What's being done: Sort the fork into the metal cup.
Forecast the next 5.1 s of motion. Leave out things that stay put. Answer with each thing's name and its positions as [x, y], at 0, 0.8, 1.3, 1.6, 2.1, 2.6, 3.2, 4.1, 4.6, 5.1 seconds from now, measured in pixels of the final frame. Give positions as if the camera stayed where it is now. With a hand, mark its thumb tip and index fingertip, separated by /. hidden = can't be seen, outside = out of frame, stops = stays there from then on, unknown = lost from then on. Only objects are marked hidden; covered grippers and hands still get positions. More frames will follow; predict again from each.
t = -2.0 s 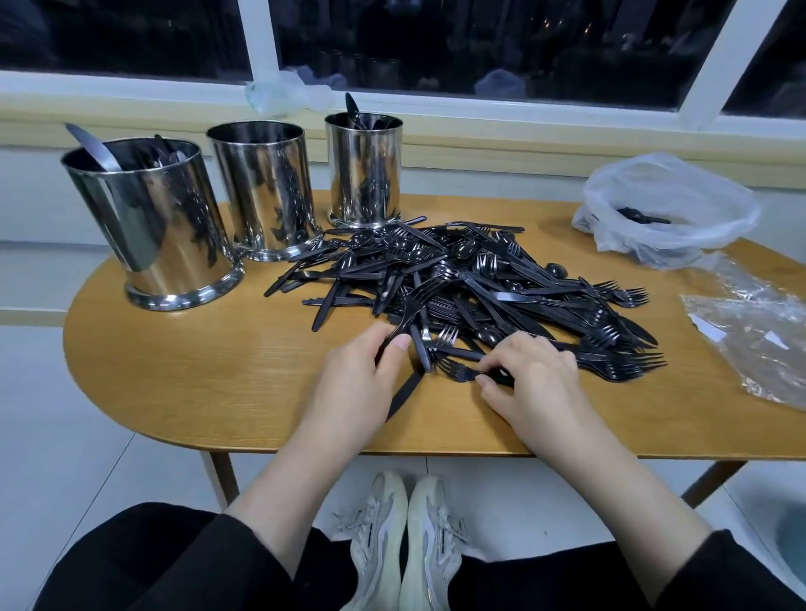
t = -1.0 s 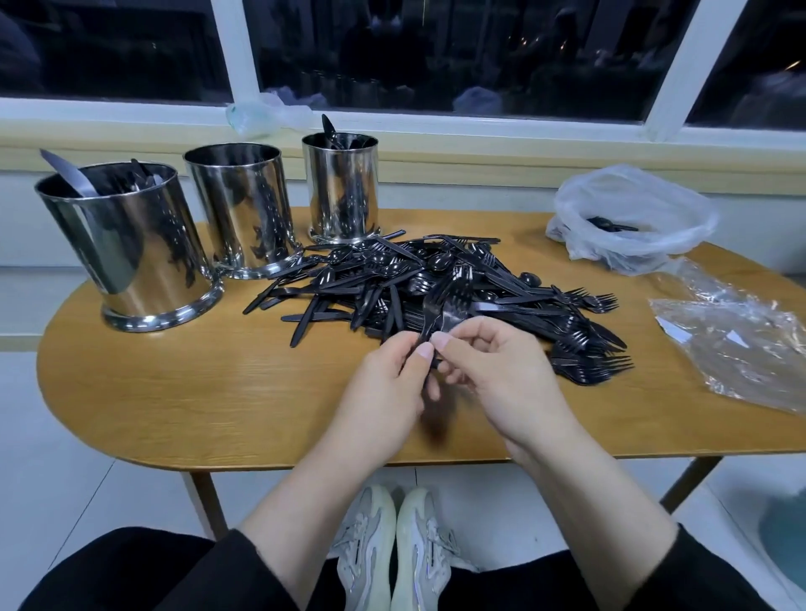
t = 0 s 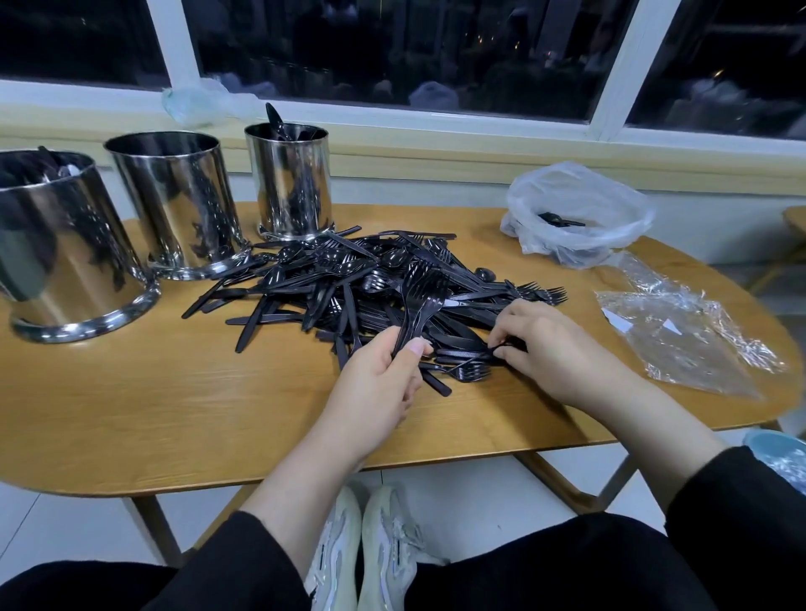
bunch of black plastic forks: [412, 321] [397, 304] [440, 309] [436, 312] [432, 312] [434, 314] [419, 306] [406, 311] [410, 308] [418, 315]
black plastic fork: hidden hidden [498, 357] [497, 358] [496, 365] [496, 363] [514, 321] hidden hidden hidden
left hand: [417, 340]/[429, 357] [404, 325]/[419, 332] [439, 324]/[448, 345] [437, 325]/[450, 349] [436, 324]/[449, 350] [434, 328]/[444, 354] [420, 323]/[432, 340] [424, 321]/[425, 339] [425, 324]/[419, 343] [429, 330]/[437, 342]
right hand: [495, 349]/[491, 347] [463, 310]/[456, 298] [524, 359]/[522, 333] [527, 358]/[522, 344] [523, 362]/[536, 346] [535, 365]/[535, 351] [572, 286]/[562, 280] [477, 362]/[491, 375] [494, 357]/[497, 362] [475, 327]/[476, 327]

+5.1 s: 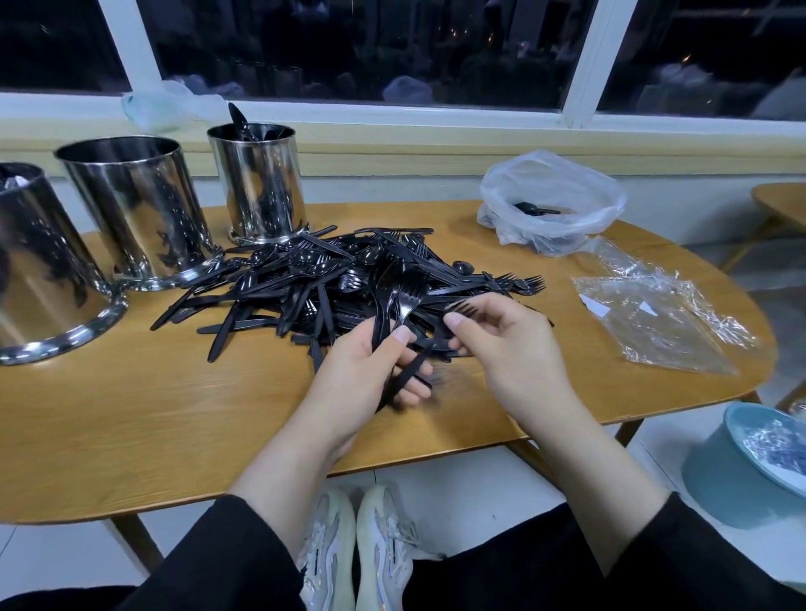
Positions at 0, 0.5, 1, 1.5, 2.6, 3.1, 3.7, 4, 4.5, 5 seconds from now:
bunch of black plastic forks: [392, 312] [390, 318] [387, 316] [386, 314] [371, 311] [318, 316] [250, 283] [211, 252] [137, 48] hidden
black plastic fork: hidden [499, 345] [500, 346] [501, 358] [391, 302] hidden hidden hidden hidden hidden
left hand: [404, 327]/[413, 339] [410, 332]/[398, 354] [405, 328]/[401, 348] [404, 327]/[400, 346] [391, 327]/[393, 347] [357, 337]/[345, 341] [278, 310]/[261, 318] [237, 277]/[226, 285] [133, 250]/[158, 257] [135, 255]/[160, 267]
right hand: [450, 320]/[451, 321] [538, 315]/[540, 313] [539, 335]/[547, 335] [528, 344]/[529, 337] [402, 293]/[405, 266] [325, 280]/[324, 282] [231, 246]/[249, 246] [187, 206]/[205, 215] outside/[165, 14] [81, 113]/[109, 116]

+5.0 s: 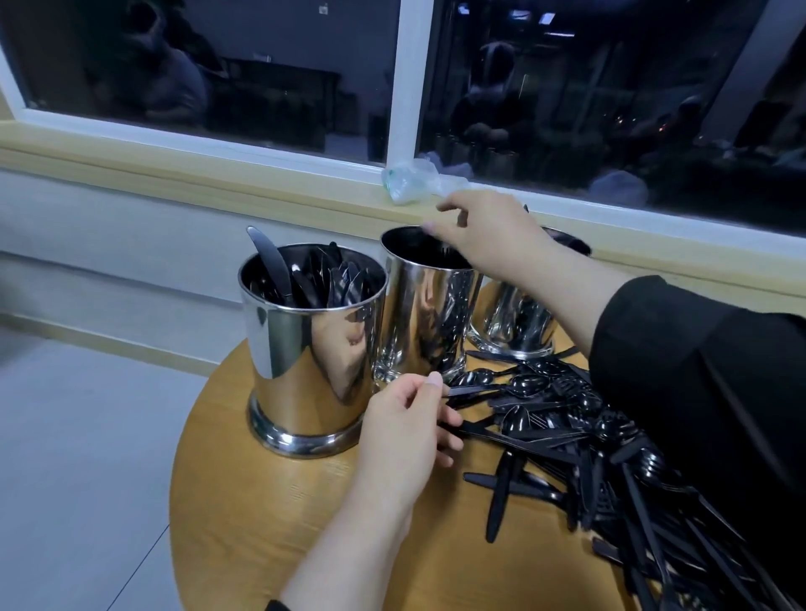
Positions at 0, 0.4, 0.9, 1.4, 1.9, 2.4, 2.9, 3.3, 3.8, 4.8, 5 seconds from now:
small bunch of black plastic forks: hidden hidden hidden hidden hidden hidden [630, 535] [699, 583] [582, 520] [661, 567] [643, 579]
black plastic fork: hidden hidden hidden hidden hidden hidden hidden hidden [686, 596] outside outside
left hand: [432, 374]/[452, 394] [476, 396]/[482, 431] [680, 575]/[658, 601] outside outside/[679, 522] [651, 567]/[616, 494] [623, 547]/[638, 565] [694, 600]/outside [611, 538]/[588, 574] [672, 572]/[708, 592] [653, 563]/[685, 592]
right hand: [426, 214]/[435, 214] [595, 317]/[580, 336] outside outside outside outside outside outside outside outside outside

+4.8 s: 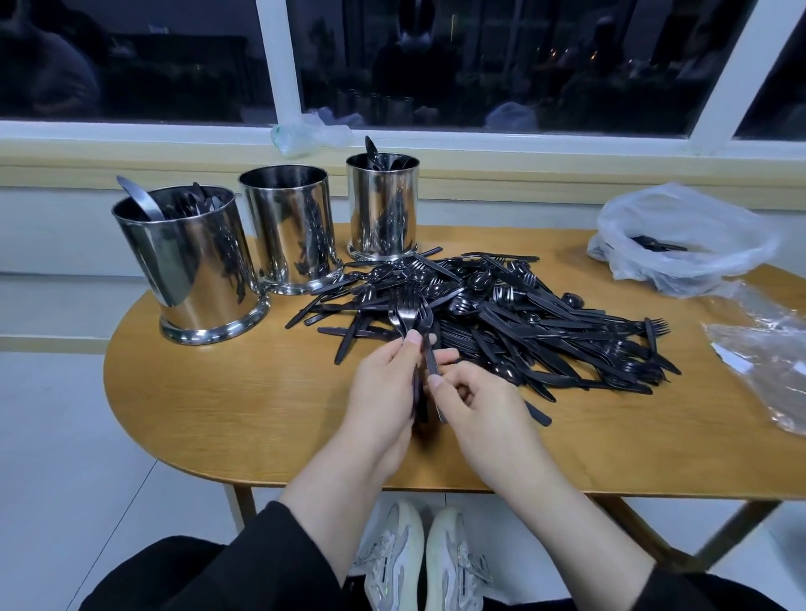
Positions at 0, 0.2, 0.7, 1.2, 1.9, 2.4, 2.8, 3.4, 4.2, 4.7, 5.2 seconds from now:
small bunch of black plastic forks: [411, 334] [402, 344] [338, 306] [338, 301] [337, 300] [336, 301] [352, 305] [430, 328] [465, 320] [456, 317] [453, 321]
black plastic fork: [429, 359] [419, 375] hidden hidden hidden hidden hidden hidden hidden hidden hidden
black plastic fork: hidden hidden hidden hidden hidden [433, 350] [445, 329] [448, 326] hidden hidden hidden
black plastic knife: hidden hidden hidden hidden hidden hidden hidden hidden [574, 380] [574, 378] [500, 348]
left hand: [414, 333]/[440, 342] [407, 333]/[427, 346] [342, 313]/[359, 327] [344, 311]/[360, 326] [342, 312]/[358, 326] [341, 312]/[359, 325] [357, 315]/[373, 326] [432, 333]/[448, 357] [475, 334]/[479, 354] [471, 329]/[469, 347] [469, 332]/[481, 350]
right hand: [433, 377]/[442, 409] [436, 381]/[443, 403] [402, 339]/[407, 321] [404, 338]/[412, 338] [416, 338]/[417, 344] [445, 336]/[440, 338] [491, 319]/[487, 318] [466, 316]/[469, 307] [575, 387]/[566, 371] [570, 384]/[569, 380] [500, 339]/[509, 347]

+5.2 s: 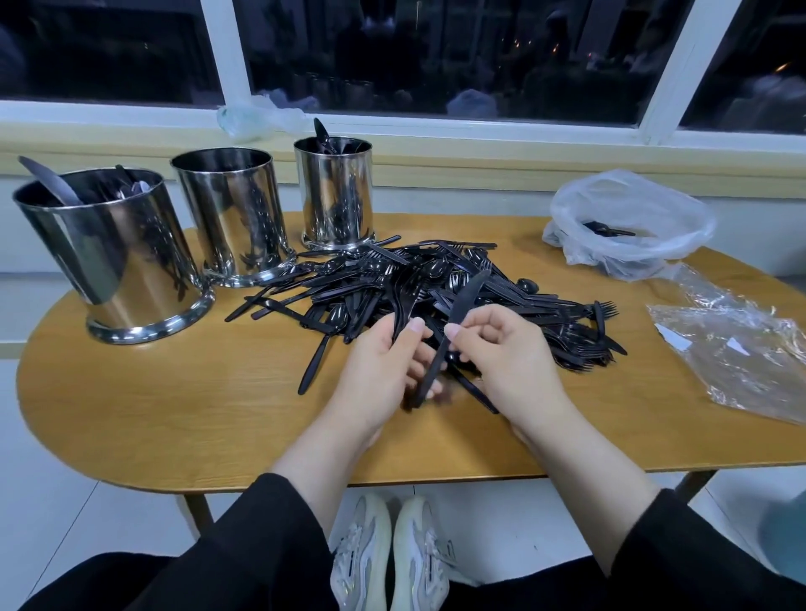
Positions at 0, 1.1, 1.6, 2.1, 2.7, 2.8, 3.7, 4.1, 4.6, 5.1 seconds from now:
small bunch of black plastic forks: [402, 309] [383, 302] [384, 307] [431, 319] [382, 300] [385, 300] [374, 299] [375, 302] [416, 327] [392, 306]
black plastic knife: [450, 335] [423, 310] [432, 304] [429, 296] [426, 286] [425, 286] [408, 279] [400, 281] [447, 307] [423, 289]
black plastic knife: hidden [512, 326] [481, 322] [466, 350] [438, 298] [437, 296] [424, 286] [416, 286] [462, 316] [438, 296]
black plastic knife: hidden hidden hidden hidden hidden hidden [532, 332] [471, 353] [461, 365] [440, 326]
left hand: [418, 320]/[431, 337] [406, 316]/[411, 331] [413, 323]/[416, 329] [450, 342]/[454, 354] [410, 311]/[410, 323] [408, 312]/[407, 324] [402, 312]/[400, 328] [398, 313]/[401, 332] [435, 338]/[436, 348] [413, 319]/[413, 335]
right hand: [449, 325]/[458, 334] [522, 334]/[518, 337] [522, 334]/[503, 319] [505, 342]/[482, 325] [473, 354]/[486, 347] [468, 361]/[483, 354] [536, 327]/[528, 327] [514, 353]/[505, 360] [489, 345]/[486, 344] [513, 326]/[504, 308]

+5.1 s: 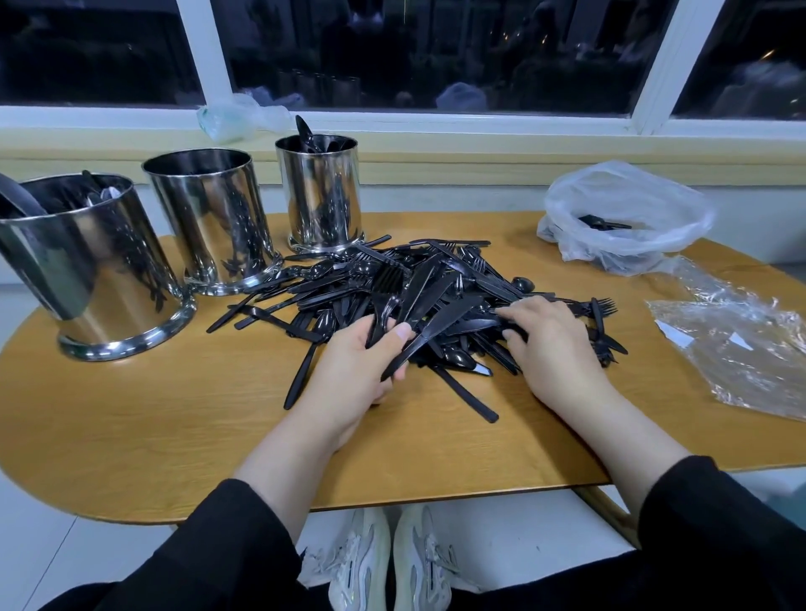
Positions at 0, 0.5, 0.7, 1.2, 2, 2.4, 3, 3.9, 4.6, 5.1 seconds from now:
small bunch of black plastic forks: [380, 312] [370, 307] [368, 307] [365, 314] [367, 310] [367, 306] [261, 286] [74, 300] [164, 279] [216, 206]
black plastic knife: [413, 294] [401, 284] [400, 284] [392, 282] hidden hidden hidden hidden hidden hidden
black plastic knife: [429, 300] [419, 290] [417, 290] [410, 291] hidden hidden hidden hidden hidden hidden
black plastic knife: hidden [510, 309] [523, 279] [419, 326] hidden hidden hidden hidden hidden hidden
bunch of black plastic knives: hidden hidden hidden hidden [408, 312] [410, 309] [382, 276] [76, 161] [75, 196] [75, 196]
left hand: [403, 325]/[404, 342] [391, 319]/[398, 335] [392, 318]/[397, 338] [391, 319]/[399, 335] [394, 319]/[398, 339] [387, 316]/[400, 331] [285, 294]/[308, 313] [99, 308]/[128, 324] [194, 293]/[181, 319] [191, 214]/[226, 234]
right hand: [509, 328]/[499, 309] [506, 312]/[503, 304] [520, 276]/[514, 285] [421, 318]/[421, 323] [402, 294]/[409, 326] [402, 290]/[408, 320] [368, 232]/[373, 260] [4, 119]/[65, 143] [141, 255]/[174, 274] [222, 157]/[226, 168]

